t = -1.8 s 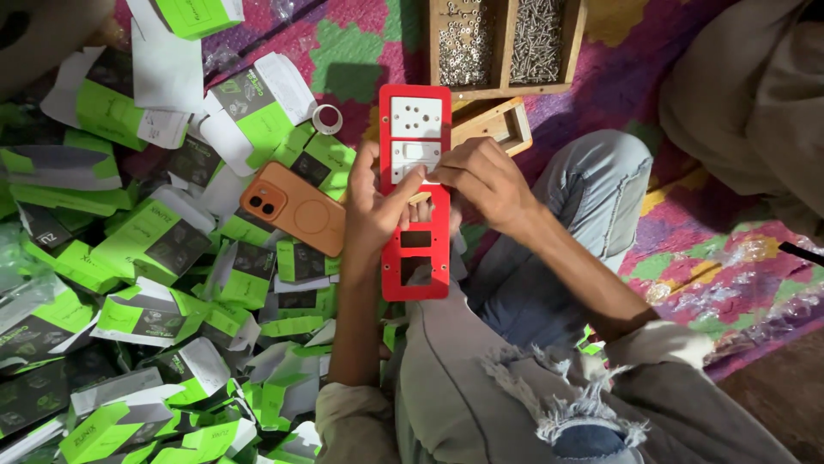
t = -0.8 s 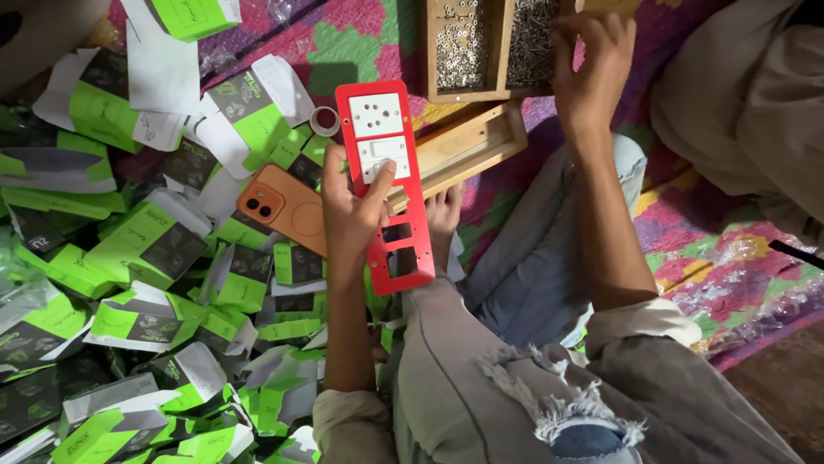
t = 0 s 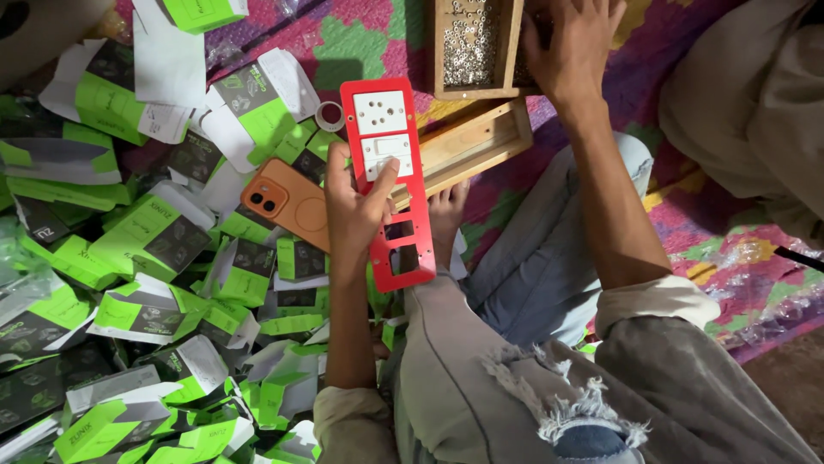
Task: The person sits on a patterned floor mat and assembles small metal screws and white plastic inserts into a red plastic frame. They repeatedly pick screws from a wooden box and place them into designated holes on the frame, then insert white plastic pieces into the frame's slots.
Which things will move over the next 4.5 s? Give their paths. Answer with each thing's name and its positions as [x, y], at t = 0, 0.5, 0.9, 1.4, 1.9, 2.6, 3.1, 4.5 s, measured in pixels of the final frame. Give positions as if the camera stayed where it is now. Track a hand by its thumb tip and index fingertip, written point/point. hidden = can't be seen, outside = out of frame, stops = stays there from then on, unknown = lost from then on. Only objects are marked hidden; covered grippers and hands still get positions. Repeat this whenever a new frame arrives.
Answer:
red plastic switchboard frame with white inserts: [388, 183] [391, 175] [402, 174] [401, 168] [401, 168] [400, 163] [413, 159] [389, 161]
left hand: [394, 163]/[372, 160] [396, 160]/[371, 158] [409, 165]/[384, 160] [417, 171]/[388, 166] [417, 179]/[387, 176] [416, 172]/[388, 175] [422, 170]/[398, 173] [408, 172]/[383, 176]

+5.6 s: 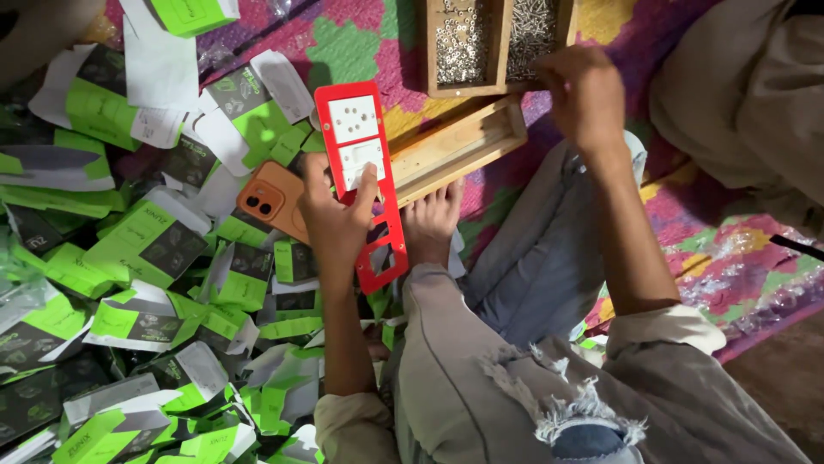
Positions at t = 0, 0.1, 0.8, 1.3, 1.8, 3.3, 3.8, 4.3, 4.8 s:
red plastic switchboard frame with white inserts: [363, 184] [364, 184] [364, 184] [380, 178] [388, 174] [390, 160] [378, 170] [372, 171] [368, 170]
left hand: [372, 166]/[344, 163] [374, 167]/[348, 165] [372, 167]/[348, 162] [387, 166]/[360, 166] [399, 170]/[373, 167] [408, 169]/[378, 168] [379, 158]/[353, 151] [375, 158]/[348, 159] [371, 158]/[344, 162]
right hand: [546, 65]/[538, 56] [542, 79]/[522, 67] [519, 57]/[521, 46] [435, 161]/[437, 158] [423, 158]/[425, 155] [416, 157]/[421, 154] [572, 21]/[580, 18] [506, 66]/[497, 55] [497, 66]/[499, 57]

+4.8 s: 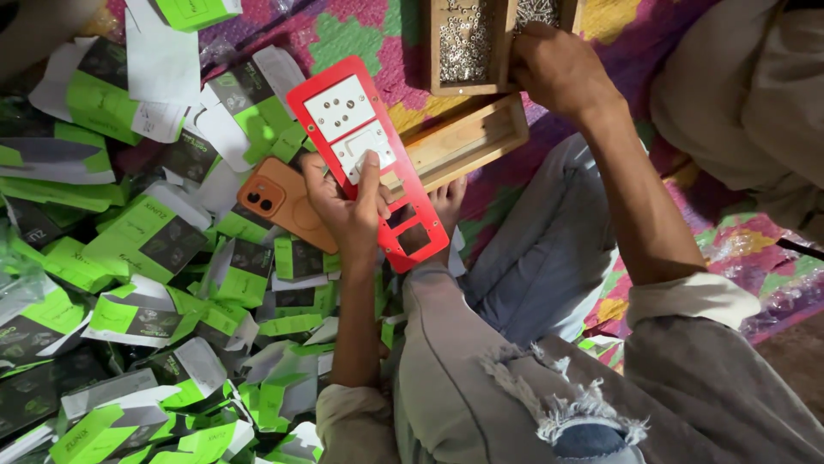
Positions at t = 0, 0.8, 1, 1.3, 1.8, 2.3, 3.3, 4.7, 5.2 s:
red plastic switchboard frame with white inserts: [369, 168] [371, 167] [377, 169] [387, 170] [390, 171] [394, 170] [400, 167] [463, 198] [295, 102]
left hand: [372, 155]/[345, 159] [376, 154]/[348, 157] [381, 157]/[355, 158] [395, 161]/[366, 161] [402, 163]/[371, 162] [411, 170]/[380, 167] [411, 165]/[384, 161] [434, 237]/[414, 170] [276, 188]/[357, 137]
right hand: [500, 64]/[502, 55] [499, 108]/[493, 87] [462, 145]/[448, 137] [445, 158]/[438, 157] [437, 164]/[438, 160] [430, 160]/[433, 159] [429, 157]/[425, 149] [480, 72]/[474, 62] unknown

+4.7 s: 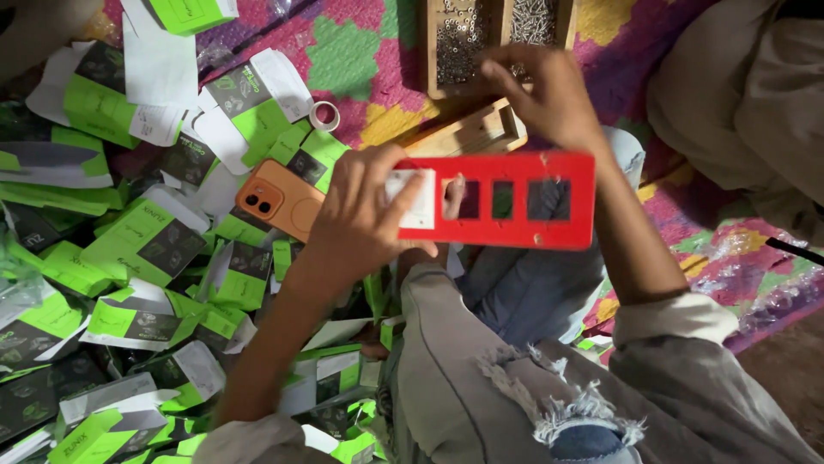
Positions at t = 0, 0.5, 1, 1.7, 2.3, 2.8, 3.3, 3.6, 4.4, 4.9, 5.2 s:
red plastic switchboard frame with white inserts: [461, 200] [293, 105] [342, 90] [365, 106] [363, 106] [356, 108] [362, 107] [364, 109] [363, 111] [363, 109] [363, 99]
left hand: [432, 238]/[412, 172] [274, 190]/[355, 139] [297, 153]/[370, 102] [334, 179]/[392, 133] [330, 177]/[395, 133] [324, 176]/[400, 140] [331, 178]/[394, 137] [334, 177]/[395, 136] [329, 178]/[393, 136] [332, 179]/[380, 133] [343, 177]/[387, 132]

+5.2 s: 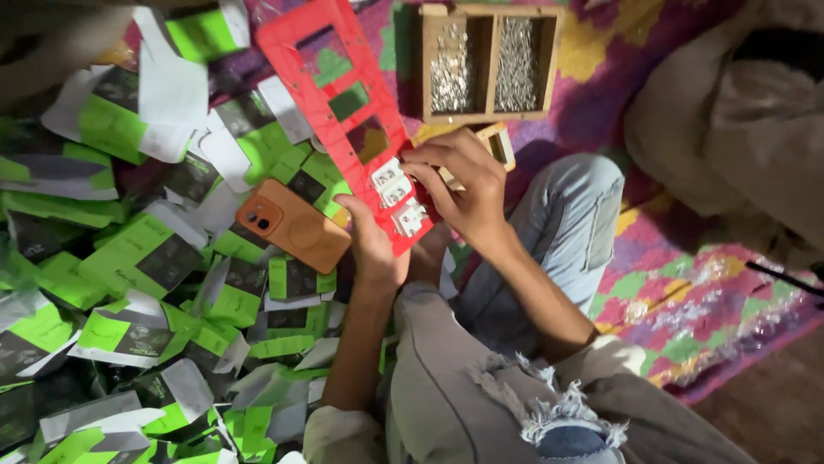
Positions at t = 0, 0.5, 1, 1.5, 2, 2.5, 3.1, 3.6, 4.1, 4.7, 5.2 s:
red plastic switchboard frame with white inserts: [358, 126] [382, 125] [385, 108] [375, 123] [371, 123] [369, 125] [355, 126] [349, 129] [361, 126] [384, 127] [384, 129]
left hand: [338, 198]/[380, 157] [356, 177]/[395, 146] [356, 173]/[411, 135] [340, 184]/[405, 148] [335, 185]/[400, 151] [334, 183]/[397, 149] [335, 181]/[390, 149] [381, 182]/[355, 143] [387, 181]/[368, 156] [407, 185]/[381, 156] [402, 187]/[375, 157]
right hand: [410, 166]/[413, 152] [413, 154]/[420, 142] [444, 186]/[437, 145] [426, 211]/[435, 158] [421, 217]/[431, 145] [424, 202]/[442, 155] [516, 74]/[510, 49] [527, 62]/[530, 58] [445, 180]/[444, 168] [429, 179]/[433, 170] [423, 181]/[439, 162]

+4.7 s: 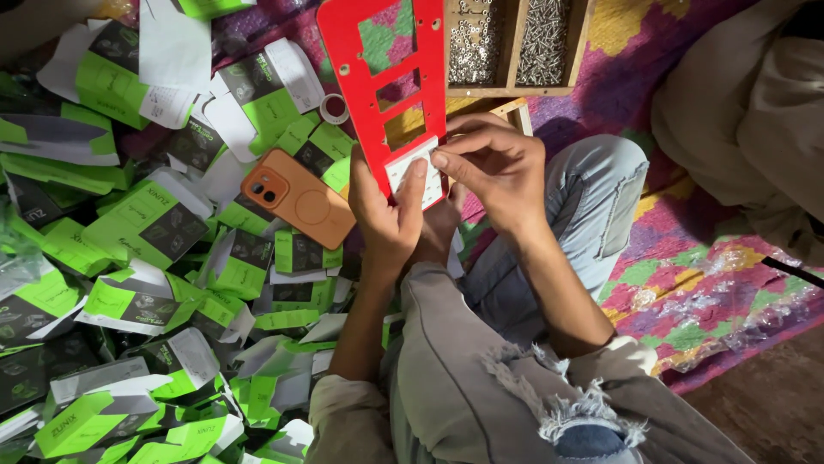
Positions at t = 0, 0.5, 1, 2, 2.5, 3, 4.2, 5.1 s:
red plastic switchboard frame with white inserts: [398, 103] [397, 105] [424, 99] [395, 99] [412, 86] [373, 95] [447, 145] [387, 143]
left hand: [418, 165]/[393, 134] [414, 166]/[387, 135] [434, 160]/[404, 142] [425, 157]/[380, 132] [453, 178]/[428, 119] [388, 168]/[368, 135] [398, 199]/[420, 152] [359, 194]/[418, 122]
right hand: [442, 160]/[446, 150] [435, 160]/[453, 141] [445, 146]/[443, 123] [450, 151]/[442, 131] [446, 144]/[446, 121] [445, 108]/[442, 90] [495, 66]/[497, 70] [462, 149]/[463, 152]

